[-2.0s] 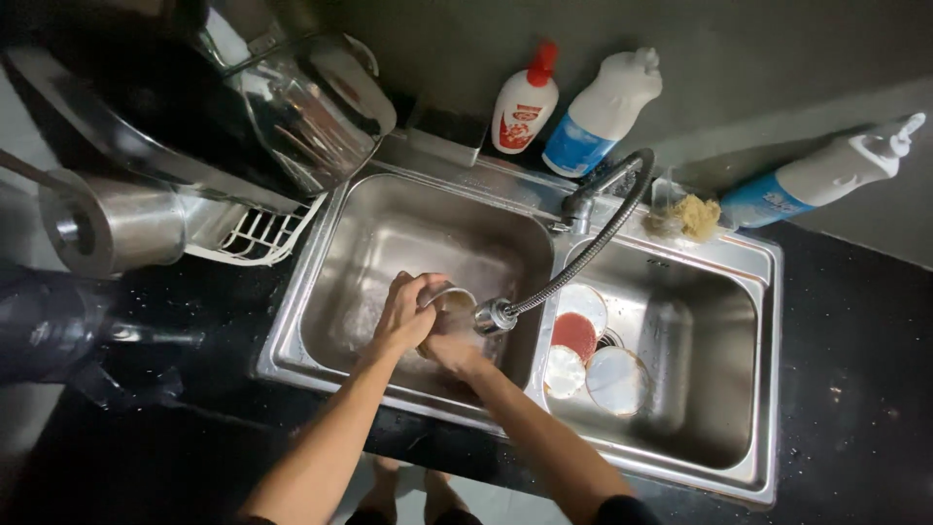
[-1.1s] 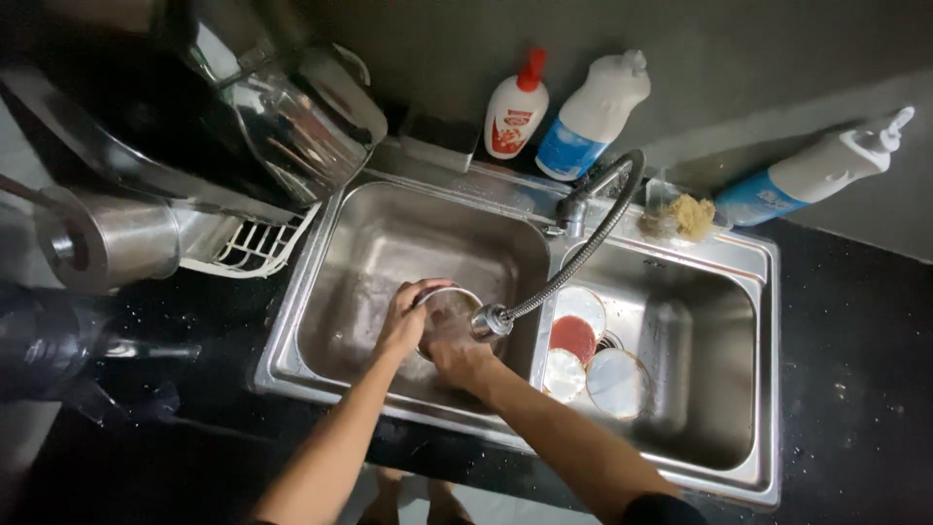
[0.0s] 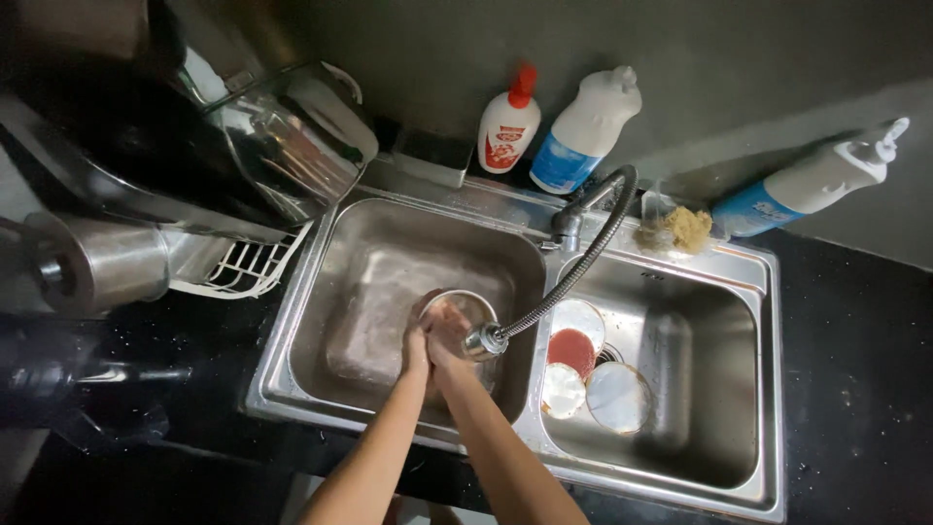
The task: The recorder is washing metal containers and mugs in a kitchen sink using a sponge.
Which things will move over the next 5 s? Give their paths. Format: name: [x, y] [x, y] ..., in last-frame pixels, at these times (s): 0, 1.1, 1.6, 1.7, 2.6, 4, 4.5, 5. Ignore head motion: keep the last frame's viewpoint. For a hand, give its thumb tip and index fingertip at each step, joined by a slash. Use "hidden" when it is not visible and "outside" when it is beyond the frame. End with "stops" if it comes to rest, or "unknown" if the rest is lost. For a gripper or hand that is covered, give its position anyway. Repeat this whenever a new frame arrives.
small round steel container: [456, 324] [454, 322] [448, 335] [449, 331] [457, 331] [456, 321] [440, 335] [440, 346]
left hand: [427, 307]/[437, 298] [442, 311]/[435, 303] [432, 324]/[431, 309] [433, 318]/[433, 301] [438, 316]/[436, 318] [434, 312]/[421, 298] [424, 326]/[414, 308] [426, 311]/[421, 318]
right hand: [422, 341]/[419, 329] [433, 380]/[421, 335] [423, 392]/[418, 353] [447, 398]/[444, 379] [421, 380]/[418, 346] [454, 366]/[442, 332] [442, 370]/[436, 338] [440, 382]/[434, 362]

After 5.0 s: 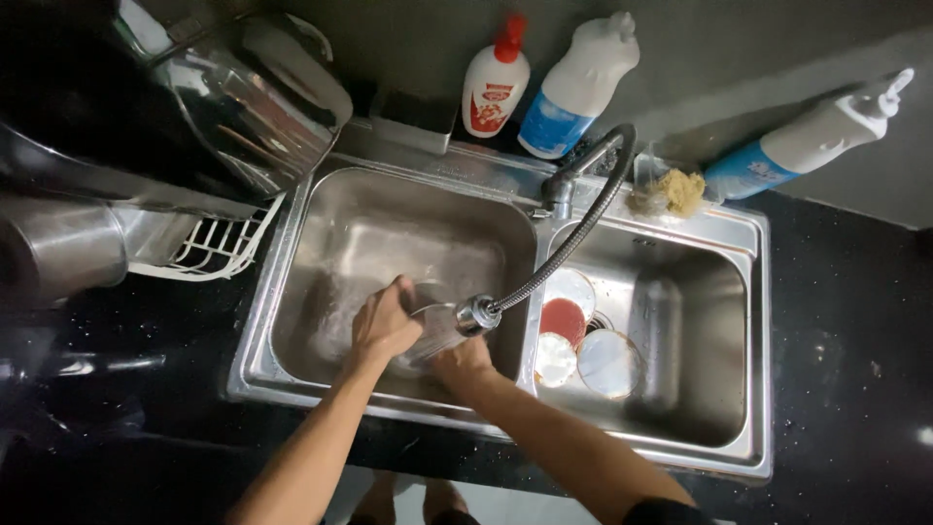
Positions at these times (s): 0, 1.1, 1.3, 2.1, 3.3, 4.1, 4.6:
small round steel container: [433, 322] [448, 285] [443, 286] [428, 303] [446, 303] stops
left hand: [416, 288]/[411, 295] [437, 288]/[423, 291] [428, 285]/[414, 269] [411, 297]/[406, 290] [430, 297]/[419, 281] [427, 290]/[427, 270] [436, 290]/[426, 284]
right hand: [434, 358]/[428, 338] [424, 346]/[419, 313] [441, 332]/[426, 306] [404, 362]/[402, 345] [450, 361]/[440, 338] [440, 347]/[432, 331] [439, 356]/[433, 317]

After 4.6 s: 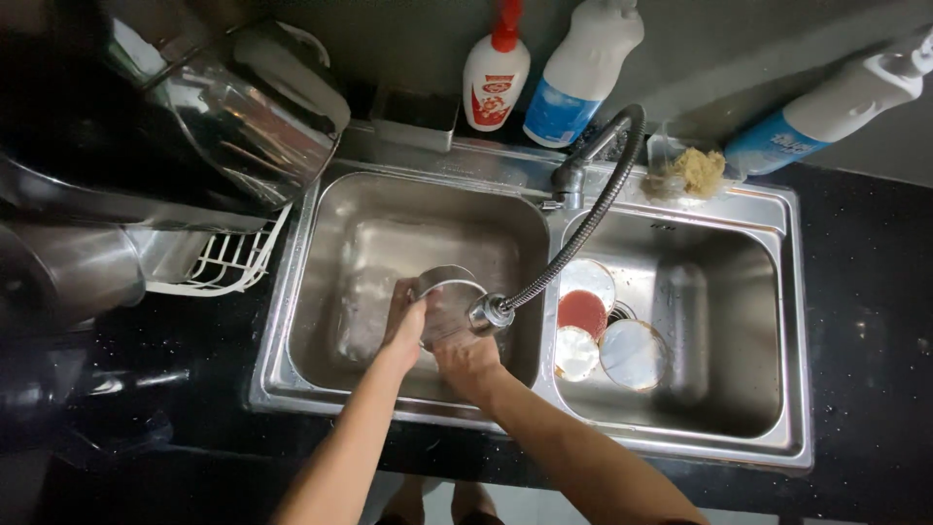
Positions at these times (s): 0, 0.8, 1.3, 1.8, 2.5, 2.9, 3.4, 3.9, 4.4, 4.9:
left hand: [437, 289]/[427, 285] [420, 279]/[416, 271] [427, 296]/[426, 289] [424, 303]/[425, 299] [431, 299]/[436, 288] [440, 303]/[435, 288] [447, 311]/[444, 300] [431, 302]/[435, 292] [442, 295]/[429, 285] [428, 290]/[418, 283]
right hand: [446, 355]/[437, 317] [451, 350]/[441, 332] [416, 366]/[409, 352] [416, 364]/[421, 336] [426, 358]/[426, 348] [448, 370]/[444, 347] [438, 346]/[433, 317] [428, 365]/[426, 350] [413, 376]/[411, 347] [406, 379]/[409, 334]

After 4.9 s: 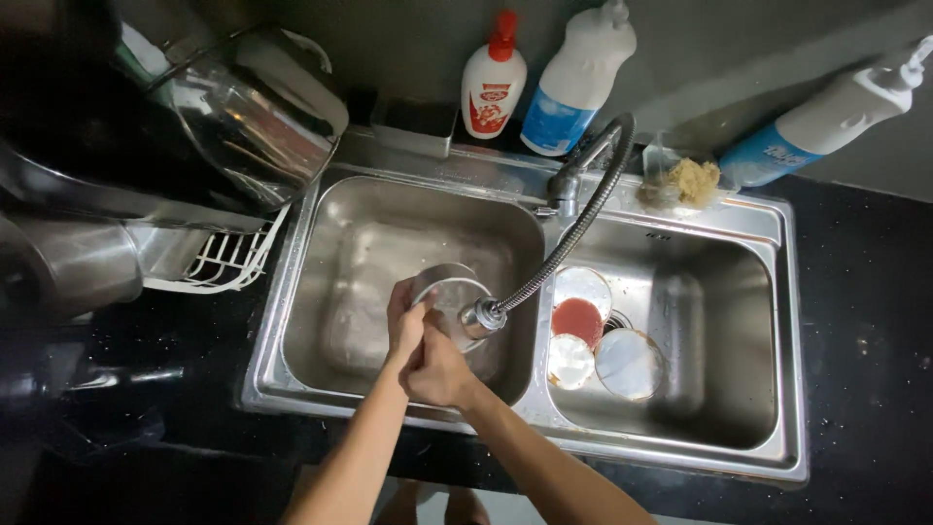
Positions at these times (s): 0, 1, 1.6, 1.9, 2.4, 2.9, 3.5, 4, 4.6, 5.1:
small round steel container: [450, 305] [459, 304] [456, 301] [451, 305] [454, 299] [459, 312] [457, 308] [449, 305] [453, 304] [396, 288]
beige mesh sponge: hidden hidden hidden hidden hidden hidden hidden hidden [458, 290] [490, 359]
left hand: [435, 291]/[424, 284] [438, 297]/[433, 287] [430, 299]/[430, 282] [439, 290]/[430, 274] [430, 318]/[444, 305] [424, 287]/[438, 289] [438, 291]/[437, 289] [451, 297]/[424, 290] [426, 290]/[419, 310] [348, 278]/[368, 297]
right hand: [410, 379]/[414, 334] [433, 364]/[427, 330] [415, 354]/[417, 323] [449, 363]/[441, 336] [442, 352]/[439, 339] [413, 353]/[419, 321] [429, 370]/[433, 338] [443, 374]/[439, 346] [457, 291]/[456, 285] [508, 336]/[488, 339]

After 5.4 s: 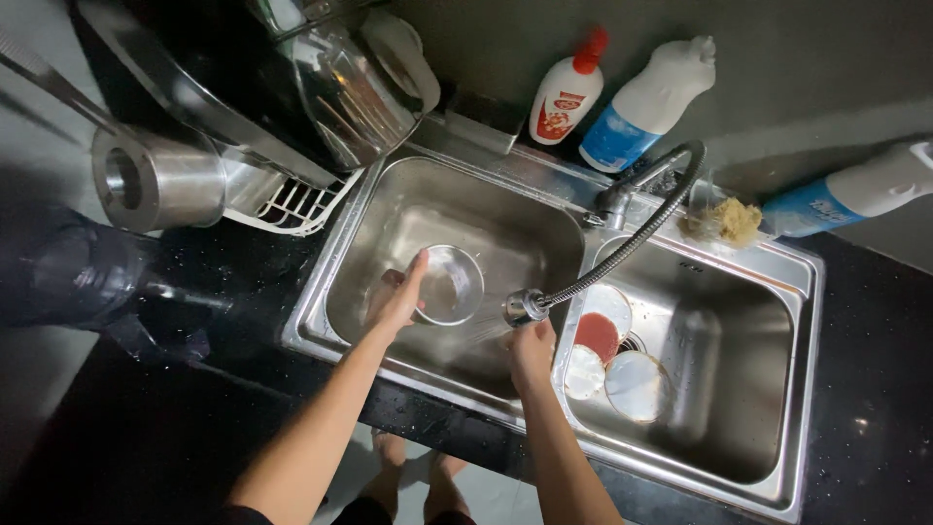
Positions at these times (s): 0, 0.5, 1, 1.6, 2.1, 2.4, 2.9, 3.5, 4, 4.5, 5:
small round steel container: [445, 284] [465, 291] [469, 319] [468, 302] [476, 339] [489, 300] [465, 343] [478, 321] [476, 312] [462, 324] [467, 322]
beige mesh sponge: [513, 344] [485, 287] hidden hidden hidden hidden hidden [544, 348] [538, 363] [527, 344] [498, 319]
left hand: [424, 252]/[409, 284] [463, 286]/[441, 261] [458, 302]/[445, 292] [444, 300]/[435, 267] [461, 313]/[474, 298] [461, 306]/[468, 257] [442, 318]/[440, 313] [457, 313]/[473, 328] [452, 323]/[443, 297] [441, 309]/[441, 312] [447, 295]/[447, 296]
right hand: [529, 309]/[517, 308] [468, 290]/[472, 274] [469, 308]/[461, 304] [456, 307]/[446, 302] [496, 308]/[499, 293] [479, 309]/[493, 309] [467, 322]/[498, 284] [547, 330]/[552, 329] [536, 354]/[540, 323] [522, 324]/[533, 309] [478, 311]/[487, 295]

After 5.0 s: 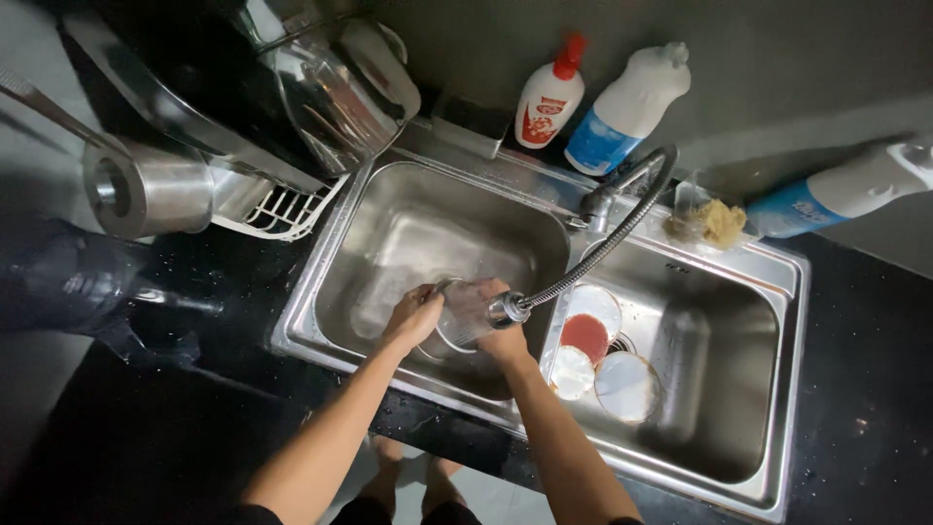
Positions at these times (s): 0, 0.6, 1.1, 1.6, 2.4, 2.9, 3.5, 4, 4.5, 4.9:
small round steel container: [459, 316] [463, 313] [468, 311] [472, 311] [471, 312] [473, 317] [449, 326] [468, 312] [444, 268] [456, 279]
beige mesh sponge: [490, 313] [459, 287] [466, 287] [473, 287] [470, 291] [470, 296] [521, 331] [525, 299] [524, 305] [516, 306]
flexible chrome faucet sprayer: [509, 308] [509, 308] [509, 308] [509, 308] [509, 308] [509, 308] [509, 308] [503, 280] stops
left hand: [439, 291]/[440, 293] [444, 301]/[444, 283] [452, 301]/[449, 281] [461, 302]/[450, 275] [461, 303]/[453, 279] [457, 307]/[454, 290] [428, 308]/[420, 318] [441, 305]/[449, 315] [428, 288]/[450, 290] [438, 294]/[425, 274]
right hand: [470, 306]/[478, 289] [457, 294]/[484, 283] [460, 293]/[476, 278] [470, 292]/[488, 284] [463, 295]/[481, 291] [474, 299]/[480, 294] [545, 299]/[536, 316] [508, 282]/[534, 271] [509, 278]/[510, 270] [509, 285]/[513, 274]

